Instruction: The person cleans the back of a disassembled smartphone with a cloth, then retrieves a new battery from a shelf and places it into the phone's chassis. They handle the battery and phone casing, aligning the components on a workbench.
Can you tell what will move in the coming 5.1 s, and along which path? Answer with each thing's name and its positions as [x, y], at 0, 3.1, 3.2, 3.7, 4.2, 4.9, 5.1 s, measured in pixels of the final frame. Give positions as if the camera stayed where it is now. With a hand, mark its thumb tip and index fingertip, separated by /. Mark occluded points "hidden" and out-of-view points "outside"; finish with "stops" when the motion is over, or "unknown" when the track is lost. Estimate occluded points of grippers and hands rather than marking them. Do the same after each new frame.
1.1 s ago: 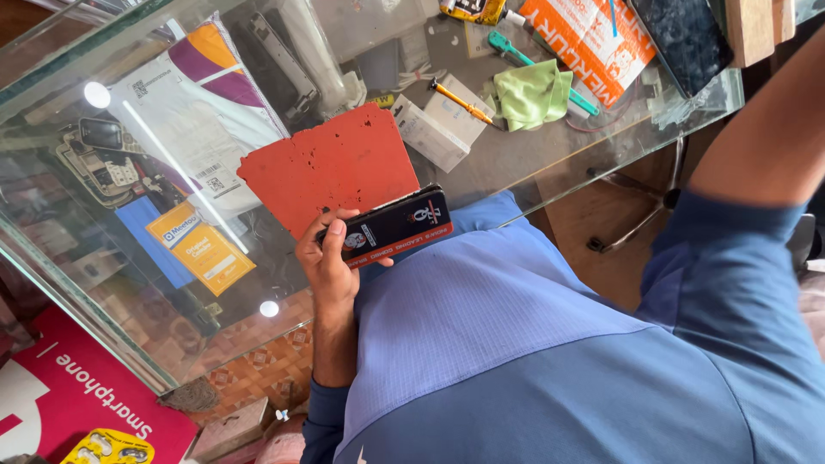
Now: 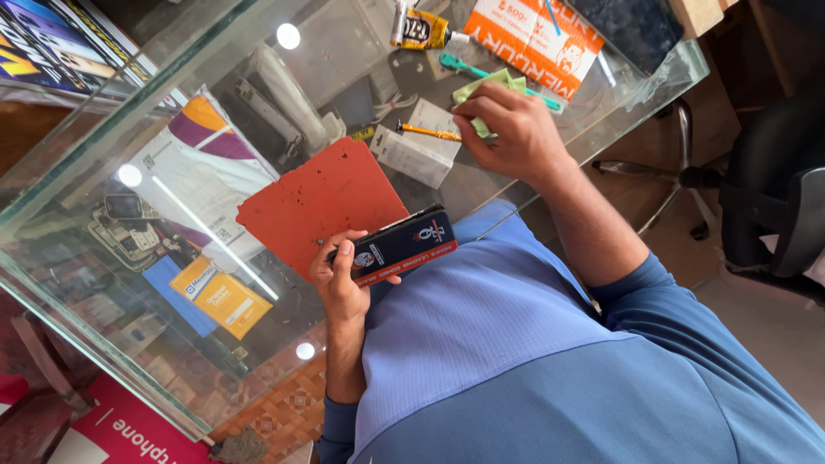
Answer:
black smartphone with red-striped printed film: [397, 247] [369, 246] [371, 247] [365, 253] [365, 252] [360, 256] [359, 257]
left hand: [346, 244]/[363, 236] [332, 258]/[344, 243] stops
right hand: [460, 121]/[462, 116] [505, 57]/[502, 55] [452, 119]/[449, 118] [361, 240]/[343, 237] [354, 244]/[348, 241] [351, 249]/[344, 246] [351, 251]/[345, 250]

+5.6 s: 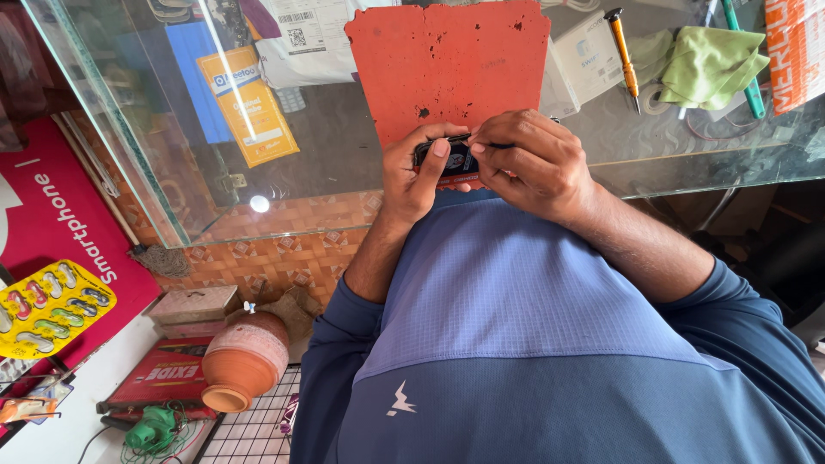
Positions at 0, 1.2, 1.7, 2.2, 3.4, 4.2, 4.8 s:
black smartphone with red-striped printed film: [467, 159] [464, 162] [463, 162] [463, 162] [486, 156] [495, 170] [490, 166]
left hand: [442, 141]/[463, 131] [443, 143]/[464, 135] [444, 142]/[465, 134] [442, 144]/[463, 135] [451, 151]/[463, 135] [455, 161]/[464, 149] [462, 160]/[466, 148]
right hand: [478, 153]/[492, 159] [477, 152]/[494, 164] [473, 151]/[484, 158] [468, 151]/[484, 160] [544, 108]/[551, 120] [531, 162]/[527, 145] [622, 87]/[615, 84]

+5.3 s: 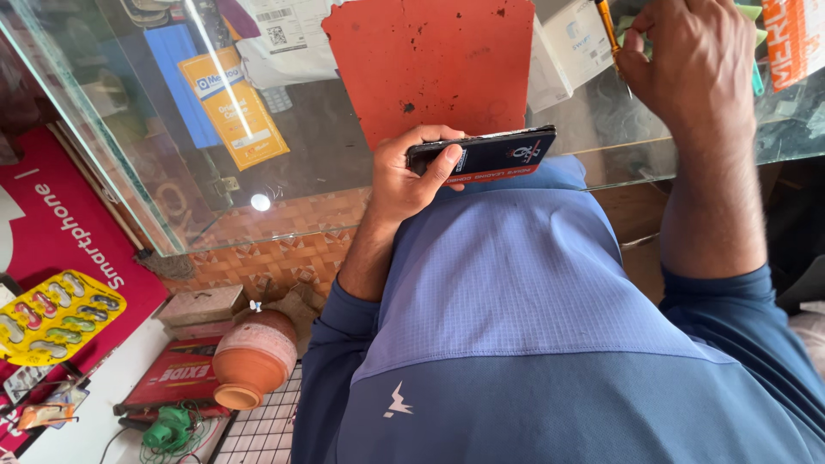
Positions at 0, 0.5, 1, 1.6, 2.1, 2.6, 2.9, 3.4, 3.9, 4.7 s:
right hand: [654, 47]/[655, 40] [532, 118]/[537, 108] [505, 138]/[511, 131] [500, 138]/[506, 131] [499, 138]/[507, 133] [495, 135]/[502, 130] [493, 137]/[502, 131] [490, 146]/[500, 150] [487, 142]/[498, 147] [639, 69]/[631, 57]

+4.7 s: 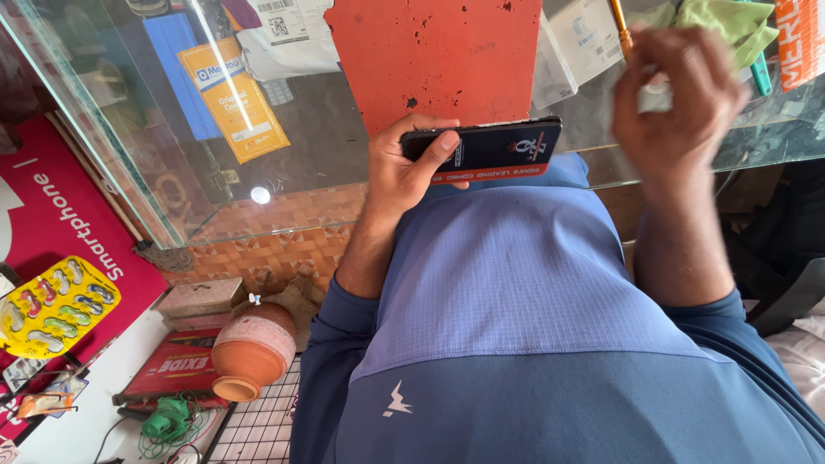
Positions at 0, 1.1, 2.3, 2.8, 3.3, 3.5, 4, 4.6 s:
black smartphone with red-striped printed film: [483, 150] [509, 180] [509, 200] [505, 203] [522, 156] [515, 150] [513, 157] [475, 144]
left hand: [451, 135]/[456, 128] [472, 176]/[471, 162] [496, 219]/[497, 193] [506, 216]/[510, 192] [470, 168]/[477, 141] [451, 165]/[459, 139] [445, 175]/[455, 146] [449, 157]/[448, 126]
right hand: [645, 68]/[639, 56] [573, 176]/[582, 157] [541, 201]/[554, 188] [534, 207]/[536, 193] [572, 166]/[585, 130] [596, 147]/[611, 132] [570, 162]/[586, 138] [512, 152]/[517, 121]

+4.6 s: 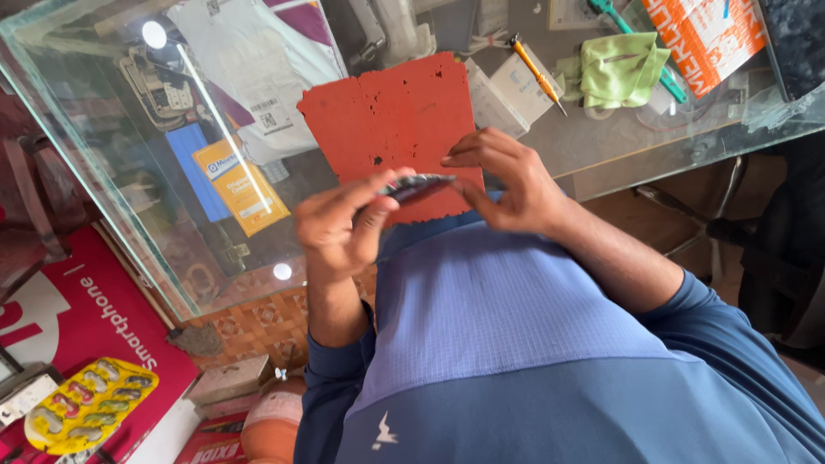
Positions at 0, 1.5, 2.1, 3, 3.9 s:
black smartphone with red-striped printed film: [419, 187] [449, 201] [438, 166] [406, 175] [395, 184]
left hand: [396, 199]/[389, 175] [444, 197]/[435, 195] [422, 176]/[424, 157] [402, 179]/[399, 163] [392, 189]/[383, 180]
right hand: [456, 189]/[452, 163] [457, 197]/[463, 191] [453, 173]/[443, 152] [417, 174]/[415, 168] [409, 185]/[405, 177]

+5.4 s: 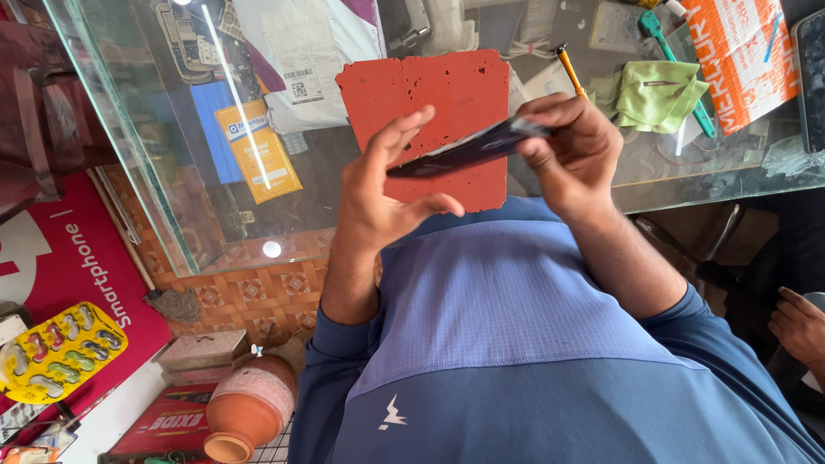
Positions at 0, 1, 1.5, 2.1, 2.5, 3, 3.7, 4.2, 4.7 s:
left hand: [459, 197]/[415, 125] [402, 174]/[402, 146] [387, 155]/[371, 157] [451, 170]/[453, 124] [458, 171]/[453, 130] [487, 187]/[497, 120] [517, 208]/[535, 154] [480, 385]/[529, 378] outside
right hand: [520, 144]/[532, 126] [501, 146]/[497, 138] [484, 133]/[487, 122] [468, 127]/[476, 105] [495, 140]/[512, 114] [539, 309]/[558, 308] [473, 451]/[479, 454] outside outside

